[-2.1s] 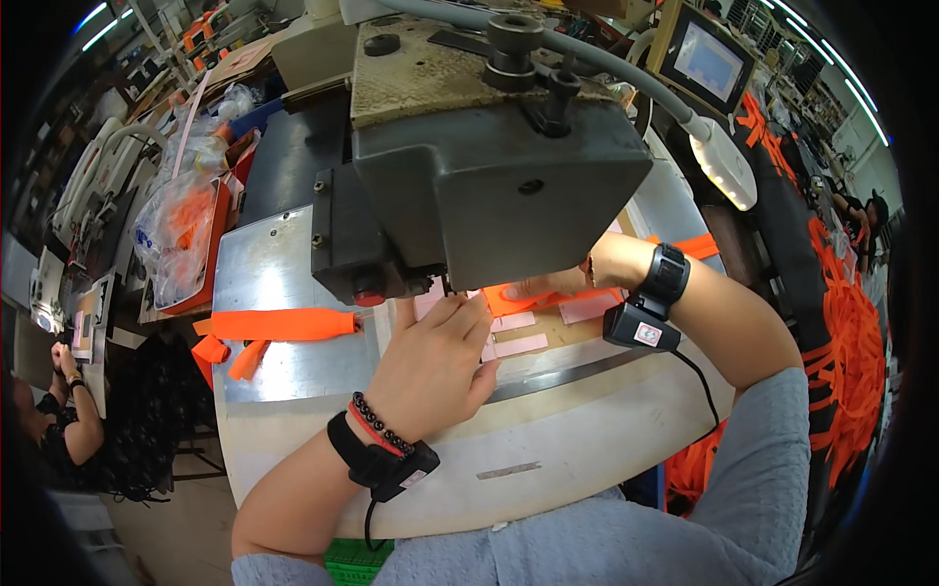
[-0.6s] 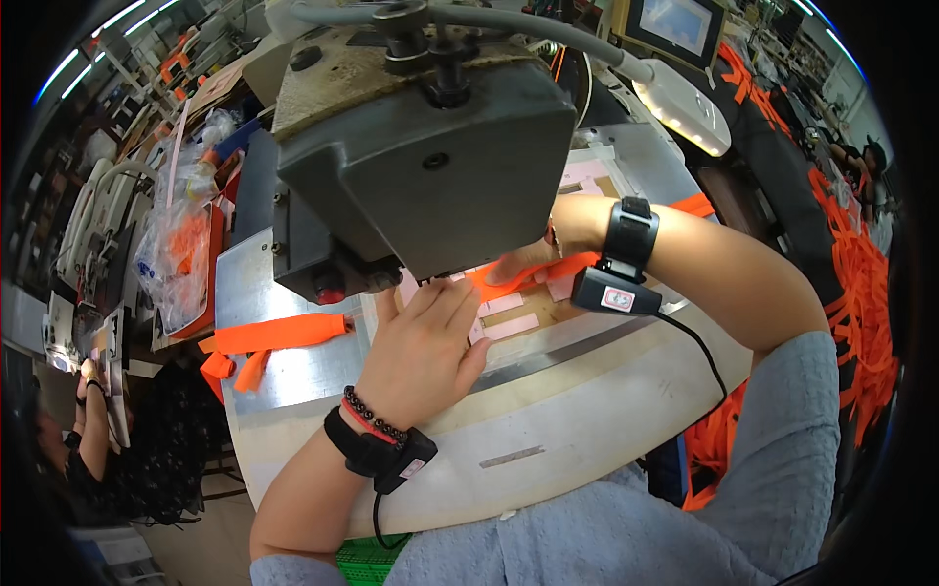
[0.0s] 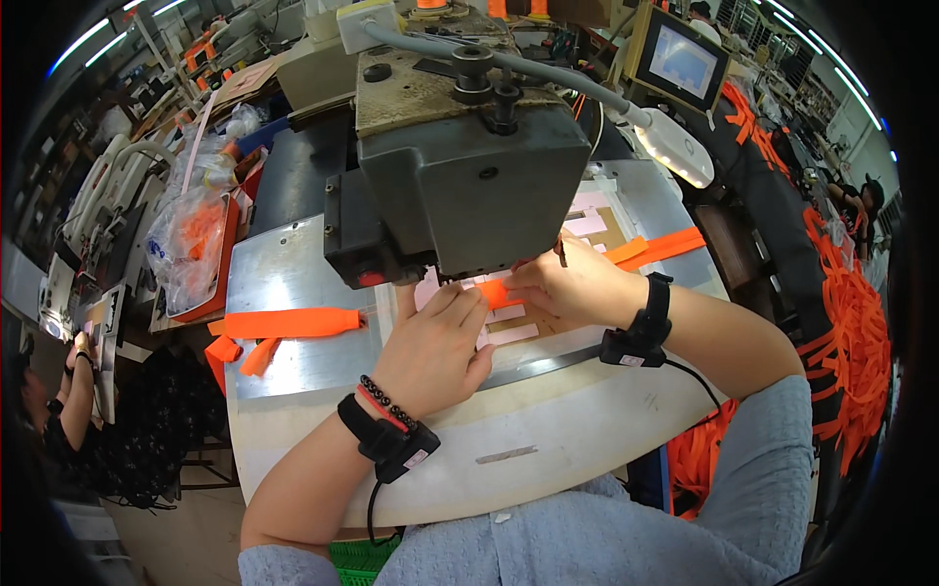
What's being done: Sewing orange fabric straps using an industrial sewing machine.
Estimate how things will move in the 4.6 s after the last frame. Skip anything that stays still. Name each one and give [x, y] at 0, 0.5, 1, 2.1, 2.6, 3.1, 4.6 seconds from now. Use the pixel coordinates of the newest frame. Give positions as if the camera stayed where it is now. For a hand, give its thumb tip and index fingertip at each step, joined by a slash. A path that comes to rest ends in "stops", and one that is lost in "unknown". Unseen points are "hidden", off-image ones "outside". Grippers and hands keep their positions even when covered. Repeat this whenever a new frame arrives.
long orange fabric strap: [624, 253] [625, 256] [620, 257] [624, 243] [617, 237] [564, 414] hidden
left hand: [484, 348]/[482, 305] [482, 350]/[479, 302] [478, 349]/[479, 303] [461, 319]/[464, 277] [509, 385]/[508, 337] [480, 321]/[476, 302] [256, 439]/[261, 402]
right hand: [522, 299]/[517, 289] [519, 294]/[519, 290] [521, 289]/[514, 284] [512, 274]/[510, 259] [537, 277]/[504, 253] [498, 393]/[508, 386] [764, 345]/[756, 350]

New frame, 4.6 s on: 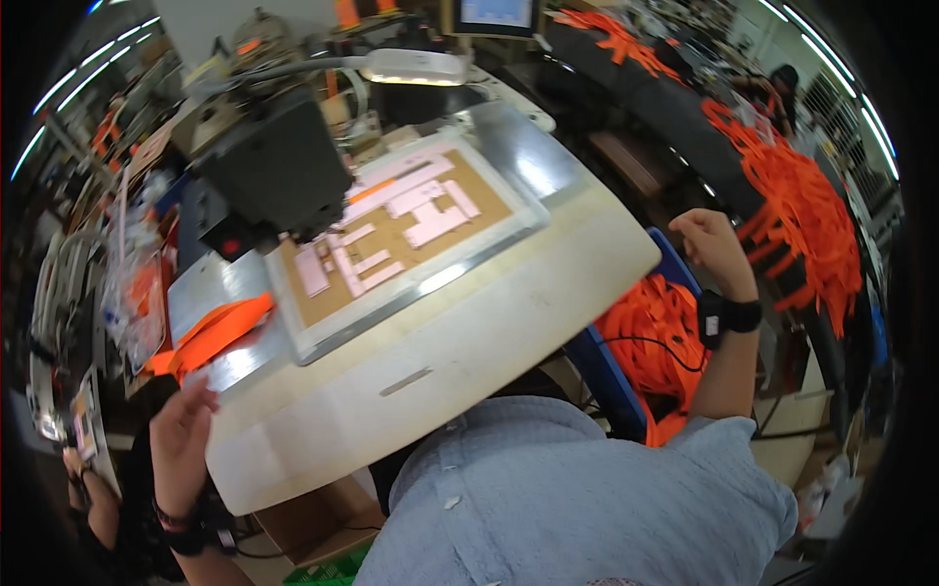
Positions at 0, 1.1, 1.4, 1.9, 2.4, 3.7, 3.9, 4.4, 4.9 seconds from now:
left hand: [208, 421]/[206, 388] [474, 344]/[504, 321] [431, 321]/[447, 296] [422, 317]/[432, 290] [430, 318]/[439, 292] [433, 321]/[443, 292] stops
right hand: [676, 226]/[670, 234] [616, 275]/[628, 262] [614, 279]/[625, 268] [617, 276]/[629, 265] [618, 277]/[625, 268] stops

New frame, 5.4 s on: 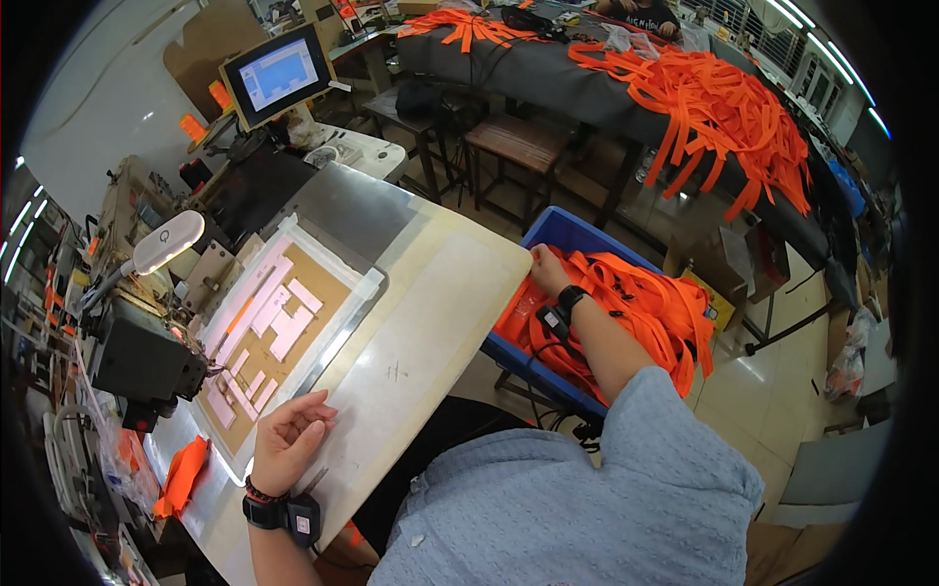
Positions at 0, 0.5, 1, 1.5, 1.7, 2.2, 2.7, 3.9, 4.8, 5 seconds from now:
short orange fabric strip: hidden hidden [529, 242] [535, 228] [529, 226] [351, 371] [270, 404] [275, 356] [279, 333] [279, 335]
right hand: [525, 256]/[528, 257] [529, 261]/[522, 266] [525, 243]/[523, 247] [541, 212]/[540, 214] [529, 200]/[523, 197] [287, 374]/[308, 366] [267, 395]/[283, 408] [279, 338]/[293, 335] [392, 206]/[401, 198] [505, 190]/[517, 192]

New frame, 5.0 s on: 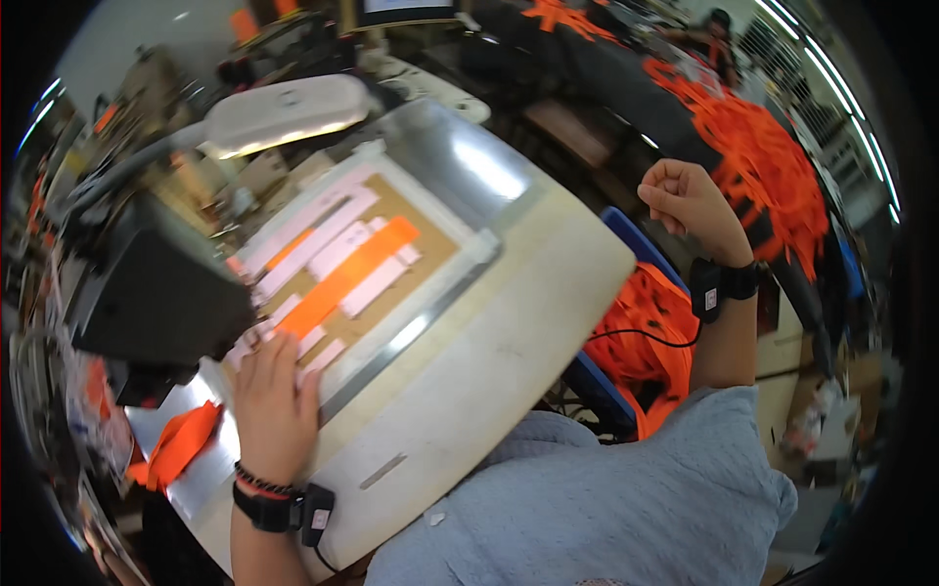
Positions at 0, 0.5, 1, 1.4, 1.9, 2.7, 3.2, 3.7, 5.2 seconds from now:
short orange fabric strip: [345, 278] [346, 265] [346, 266] [345, 265] [348, 271] [323, 308] hidden hidden hidden
long orange strap with black buckle: hidden hidden [631, 320] [741, 281] [686, 128] [386, 255] [370, 267] [371, 268] [415, 221]
left hand: [309, 378]/[294, 340] [299, 369]/[287, 329] [299, 368]/[287, 332] [298, 365]/[285, 329] [307, 365]/[293, 332] [332, 373]/[306, 337] [320, 374]/[288, 350] [335, 379]/[303, 334] [311, 377]/[296, 338]
right hand: [639, 192]/[645, 197] [611, 312]/[615, 318] [622, 314]/[627, 319] [812, 183]/[797, 183] unknown

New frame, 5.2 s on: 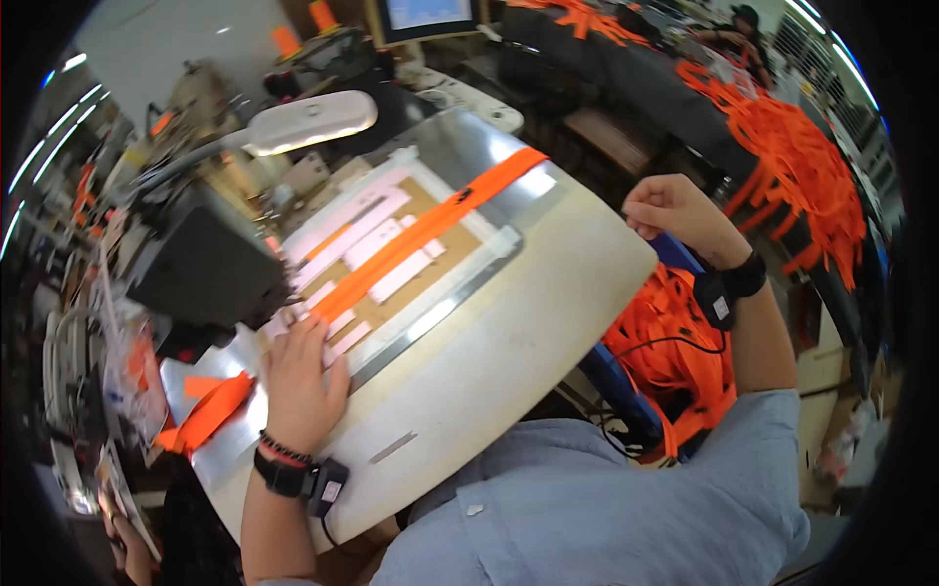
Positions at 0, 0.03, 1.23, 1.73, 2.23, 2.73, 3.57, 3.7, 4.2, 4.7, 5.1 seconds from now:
long orange strap with black buckle: [433, 224] [431, 224] [385, 267] [449, 211] [446, 215] [441, 217] [417, 221] [414, 222] [411, 225] [410, 225] [359, 275]
left hand: [335, 366]/[322, 329] [336, 364]/[323, 328] [346, 359]/[328, 327] [335, 366]/[322, 328] [335, 371]/[323, 330] [340, 378]/[320, 336] [356, 368]/[331, 330] stops
right hand: [626, 219]/[625, 223] [606, 210]/[605, 215] [349, 255]/[367, 255] [328, 290]/[333, 293] [330, 299]/[342, 300] [334, 303]/[345, 302] [333, 305]/[349, 302] [333, 306]/[347, 302] [334, 304]/[348, 303] [333, 308]/[345, 305] [344, 305]/[345, 298]

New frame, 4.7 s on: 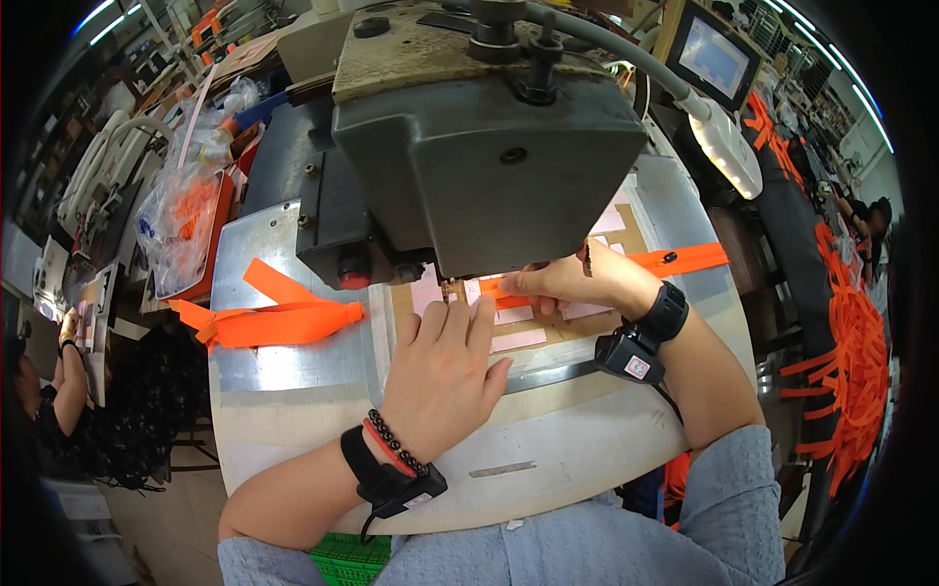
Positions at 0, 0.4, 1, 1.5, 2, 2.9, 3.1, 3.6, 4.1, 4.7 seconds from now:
long orange strap with black buckle: [646, 265] [564, 275] [571, 281] [588, 285] [577, 283] [582, 284] [587, 276] [597, 252] [598, 244] [603, 239]
left hand: [499, 363]/[488, 304] [501, 362]/[484, 302] [506, 361]/[485, 304] [507, 361]/[486, 305] [500, 366]/[484, 307] [488, 355]/[479, 297] [473, 352]/[466, 297] [443, 341]/[449, 286] [436, 337]/[446, 283] [435, 331]/[445, 277]
right hand: [513, 289]/[525, 292] [530, 295]/[527, 285] [509, 291]/[511, 284] [505, 291]/[509, 288] [500, 295]/[509, 287] [505, 288]/[536, 273] [597, 278]/[611, 275] [733, 405]/[728, 405] [682, 406]/[681, 401] [665, 491]/[660, 486]

